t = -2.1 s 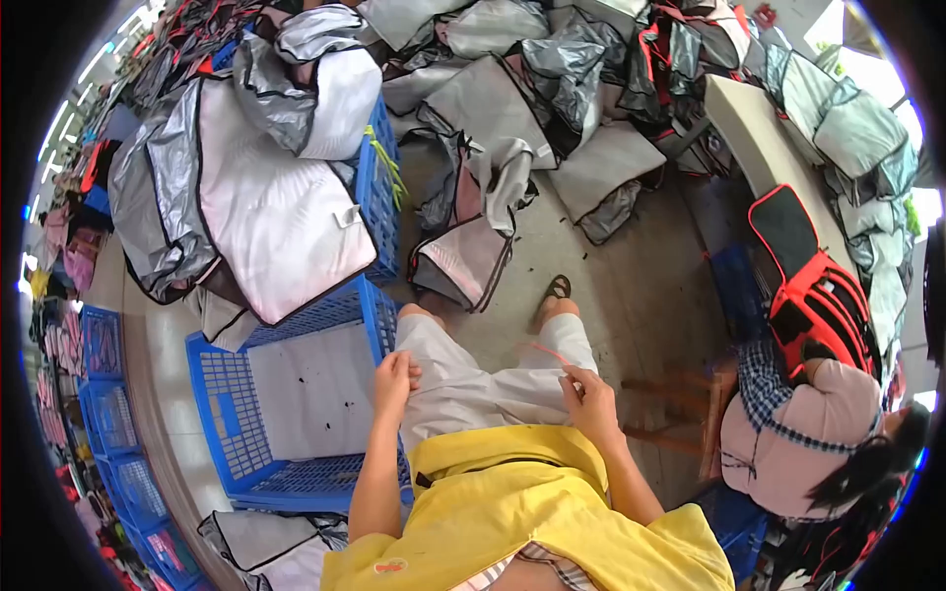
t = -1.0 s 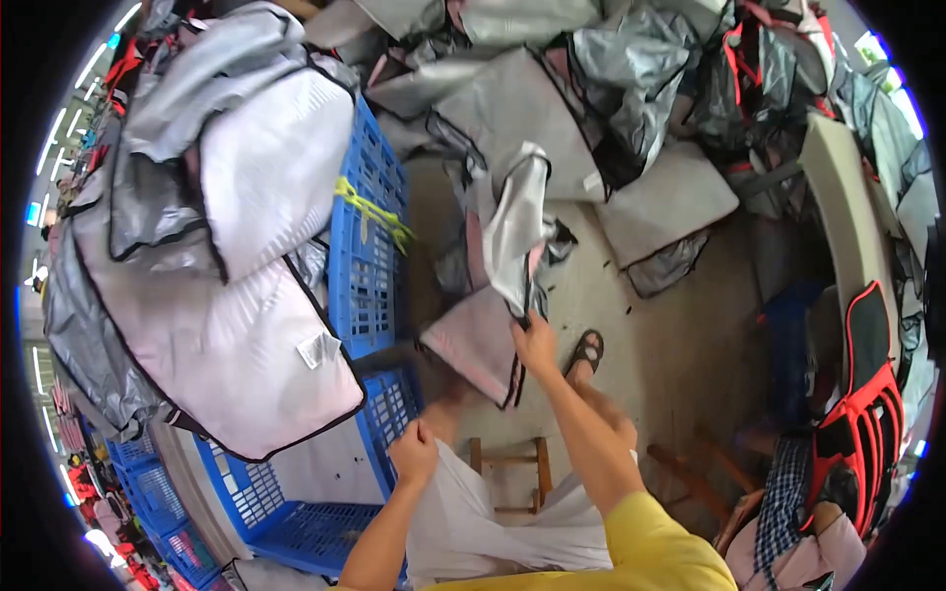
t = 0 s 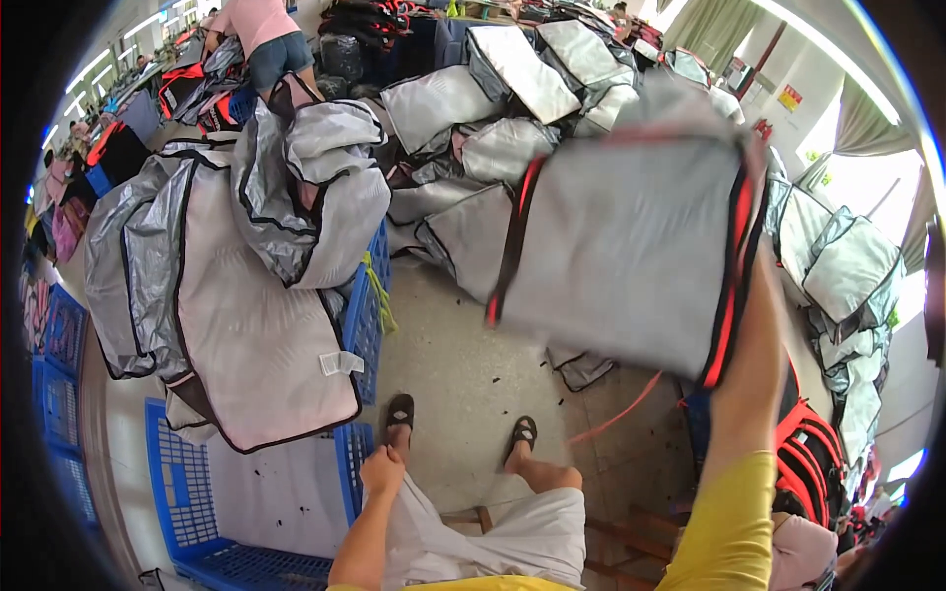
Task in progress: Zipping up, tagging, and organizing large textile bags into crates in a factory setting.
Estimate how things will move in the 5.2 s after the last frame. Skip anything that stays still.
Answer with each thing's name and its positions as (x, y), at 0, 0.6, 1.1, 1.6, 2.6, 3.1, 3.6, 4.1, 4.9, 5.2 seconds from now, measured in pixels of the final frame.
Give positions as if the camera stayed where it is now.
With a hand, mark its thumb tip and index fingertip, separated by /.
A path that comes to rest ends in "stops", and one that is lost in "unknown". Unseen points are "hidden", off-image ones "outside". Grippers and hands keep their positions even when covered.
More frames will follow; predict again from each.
gray bag with pink and red trim: (628, 244) (491, 209) stops
white and silver bag with black trim: (313, 185) (313, 185) (313, 185) (313, 185) (313, 185) (313, 185) (313, 185) (324, 181) (416, 494) (412, 555)
black thread snips with red cord: hidden (556, 478) (549, 490) (539, 488) (543, 484) (545, 487) (553, 486) (552, 484) (536, 515) (525, 533)
left hand: (391, 451)/(389, 459) (396, 451)/(395, 457) (399, 437)/(396, 449) (354, 375)/(367, 387) (414, 466)/(410, 469) (417, 467)/(412, 473) (355, 367)/(354, 382) (297, 206)/(282, 225) (152, 400)/(167, 371) (239, 499)/(226, 494)
right hand: (736, 132)/(722, 142) (541, 479)/(544, 483) (538, 490)/(543, 490) (531, 487)/(537, 487) (533, 484)/(537, 490) (534, 484)/(537, 491) (543, 481)/(543, 485) (542, 482)/(539, 491) (525, 494)/(516, 478) (496, 537)/(496, 529)

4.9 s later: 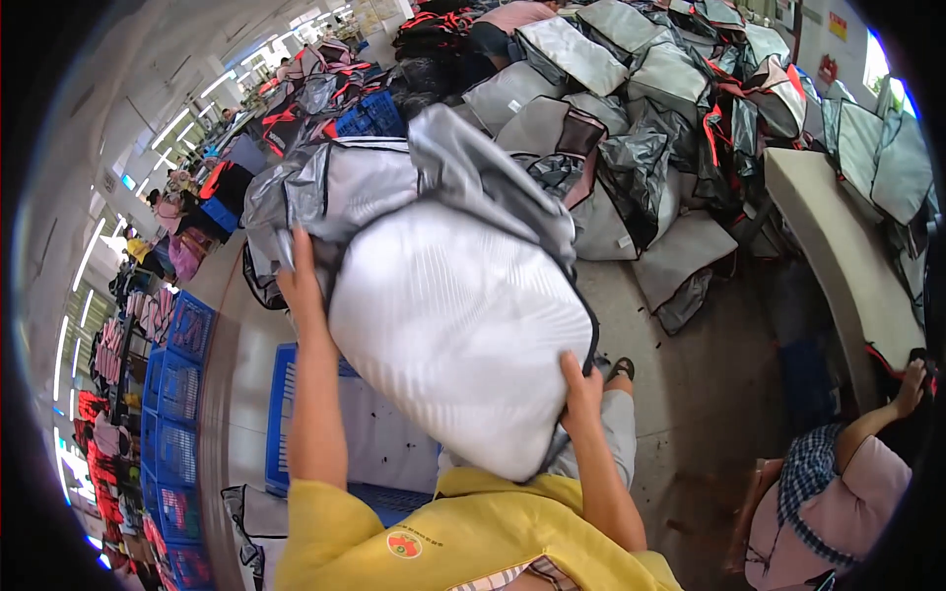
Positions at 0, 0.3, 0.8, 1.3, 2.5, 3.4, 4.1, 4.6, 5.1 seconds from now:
white and silver bag with black trim: (458, 310) (457, 390) (458, 391) (353, 378) (479, 347) (478, 351) (489, 341) (476, 351) (479, 347)
black thread snips with red cord: (585, 393) (562, 389) (531, 397) (630, 396) (591, 476) (600, 384) (579, 375) (584, 377) (590, 385)
left hand: (300, 230)/(309, 235) (337, 354)/(328, 359) (381, 386)/(377, 394) (128, 295)/(123, 272) (411, 292)/(394, 293) (405, 302)/(391, 297) (418, 292)/(404, 286) (423, 297)/(408, 286) (399, 291)/(388, 280)
right hand: (565, 354)/(566, 352) (533, 385)/(537, 385) (510, 389)/(531, 398) (589, 375)/(584, 354) (673, 451)/(637, 398) (584, 369)/(584, 368) (561, 369)/(551, 372) (566, 370)/(557, 373) (573, 375)/(569, 368)

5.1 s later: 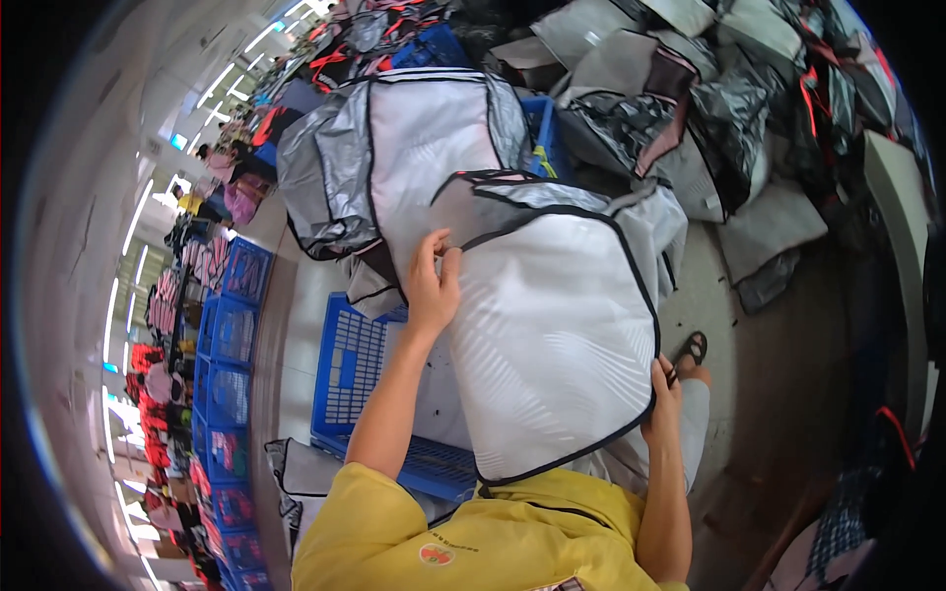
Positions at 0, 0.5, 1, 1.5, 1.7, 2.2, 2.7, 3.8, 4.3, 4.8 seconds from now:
white and silver bag with black trim: (554, 325) (567, 326) (570, 320) (568, 324) (567, 328) (547, 328) (554, 332) (585, 328) (547, 343) (527, 362)
left hand: (460, 252)/(447, 238) (488, 293)/(506, 302) (488, 298)/(486, 328) (504, 286)/(496, 318) (501, 278)/(495, 308) (454, 266)/(453, 281) (469, 269)/(469, 284) (562, 409)/(579, 405) (640, 436)/(598, 467) (658, 400)/(646, 410)
right hand: (655, 363)/(651, 351) (665, 371)/(661, 360) (662, 375)/(659, 363) (653, 384)/(650, 374) (654, 382)/(648, 375) (655, 374)/(648, 371) (658, 381)/(657, 375) (686, 376)/(675, 372) (687, 356)/(680, 354) (642, 349)/(656, 332)

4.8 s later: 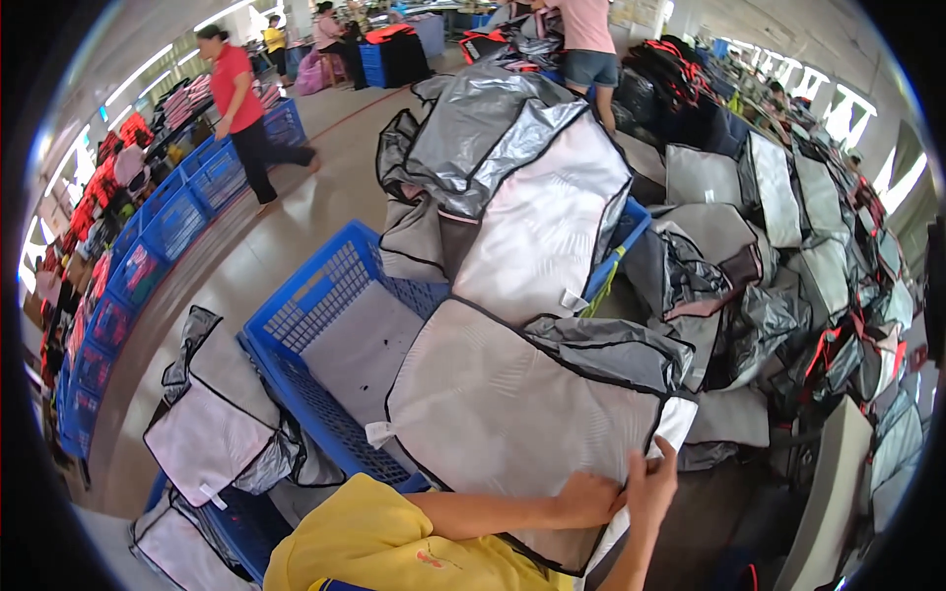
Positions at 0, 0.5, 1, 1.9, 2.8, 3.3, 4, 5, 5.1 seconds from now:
white and silver bag with black trim: (540, 414) (540, 419) (544, 434) (513, 399) (511, 394) (516, 396) (517, 404) (537, 416) (538, 414)
black thread snips with red cord: hidden hidden (688, 479) hidden (439, 403) (437, 407) hidden (701, 419) (702, 419)
left hand: (627, 497)/(608, 500) (515, 509)/(522, 473) (371, 413)/(369, 413) (426, 438)/(429, 421) (428, 420)/(434, 422) (432, 433)/(429, 430) (427, 422)/(426, 426) (418, 423)/(427, 425) (419, 425)/(428, 426)
right hand: (641, 455)/(652, 448) (658, 469)/(664, 470) (679, 468)/(678, 473) (465, 443)/(471, 423) (435, 411)/(437, 405) (429, 411)/(434, 409) (627, 394)/(627, 402) (691, 408)/(693, 419) (689, 408)/(693, 416)

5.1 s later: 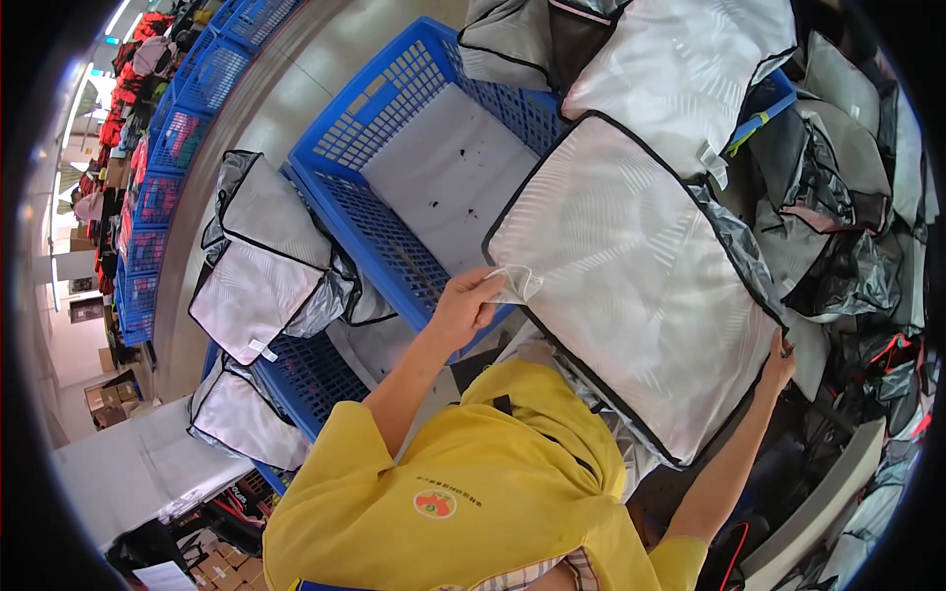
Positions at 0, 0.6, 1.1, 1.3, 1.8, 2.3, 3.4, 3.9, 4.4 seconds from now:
white and silver bag with black trim: (639, 281) (642, 284) (665, 311) (669, 320) (692, 365) (680, 358) (726, 252) (690, 222) (678, 226)
black thread snips with red cord: (786, 349) (767, 350) (773, 400) (774, 420) (764, 439) (753, 456) hidden hidden hidden
left hand: (495, 278)/(507, 279) (466, 218)/(467, 229) (578, 157)/(559, 169) (596, 188)/(573, 197) (575, 181)/(548, 203) (658, 147)/(634, 145) (450, 134)/(452, 135) (486, 171)/(489, 180) (499, 209)/(493, 212)
right hand: (782, 330)/(779, 338) (767, 339)/(761, 345) (774, 393)/(769, 388) (777, 407)/(767, 405) (765, 442)/(759, 435) (759, 436)/(753, 428) (731, 409)/(722, 414) (746, 361)/(750, 361) (722, 281)/(728, 275)

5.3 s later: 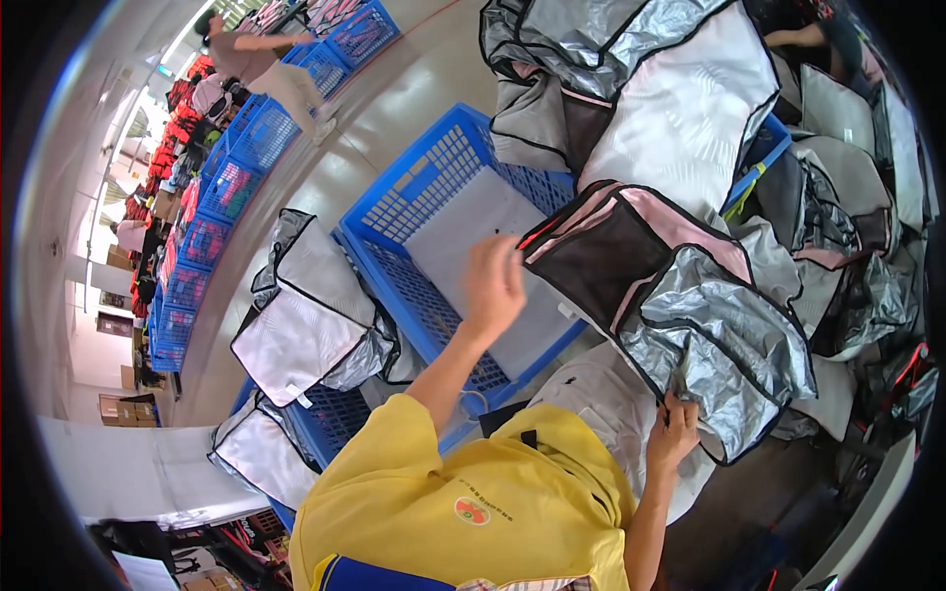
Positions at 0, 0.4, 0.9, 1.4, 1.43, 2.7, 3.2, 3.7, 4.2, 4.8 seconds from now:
white and silver bag with black trim: (673, 318) (677, 313) (687, 317) (689, 317) (689, 316) (677, 301) (698, 316) (690, 320) (659, 320) (663, 338)
black thread snips with red cord: hidden hidden hidden hidden hidden (742, 419) (716, 429) (711, 443) hidden hidden
left hand: (522, 260)/(519, 244) (606, 335)/(609, 315) (643, 341)/(618, 323) (625, 315)/(614, 314) (626, 314)/(615, 315) (536, 268)/(524, 255) (693, 318)/(699, 298) (668, 369)/(685, 368) (648, 456)/(662, 448) (546, 307)/(542, 306)
right hand: (668, 410)/(667, 394) (665, 402)/(664, 387) (660, 408)/(658, 390) (748, 448)/(749, 446) (757, 450)/(755, 449) (736, 408)/(756, 394) (710, 419)/(732, 399) (702, 438)/(721, 422) (693, 458)/(700, 443) (658, 487)/(656, 476)

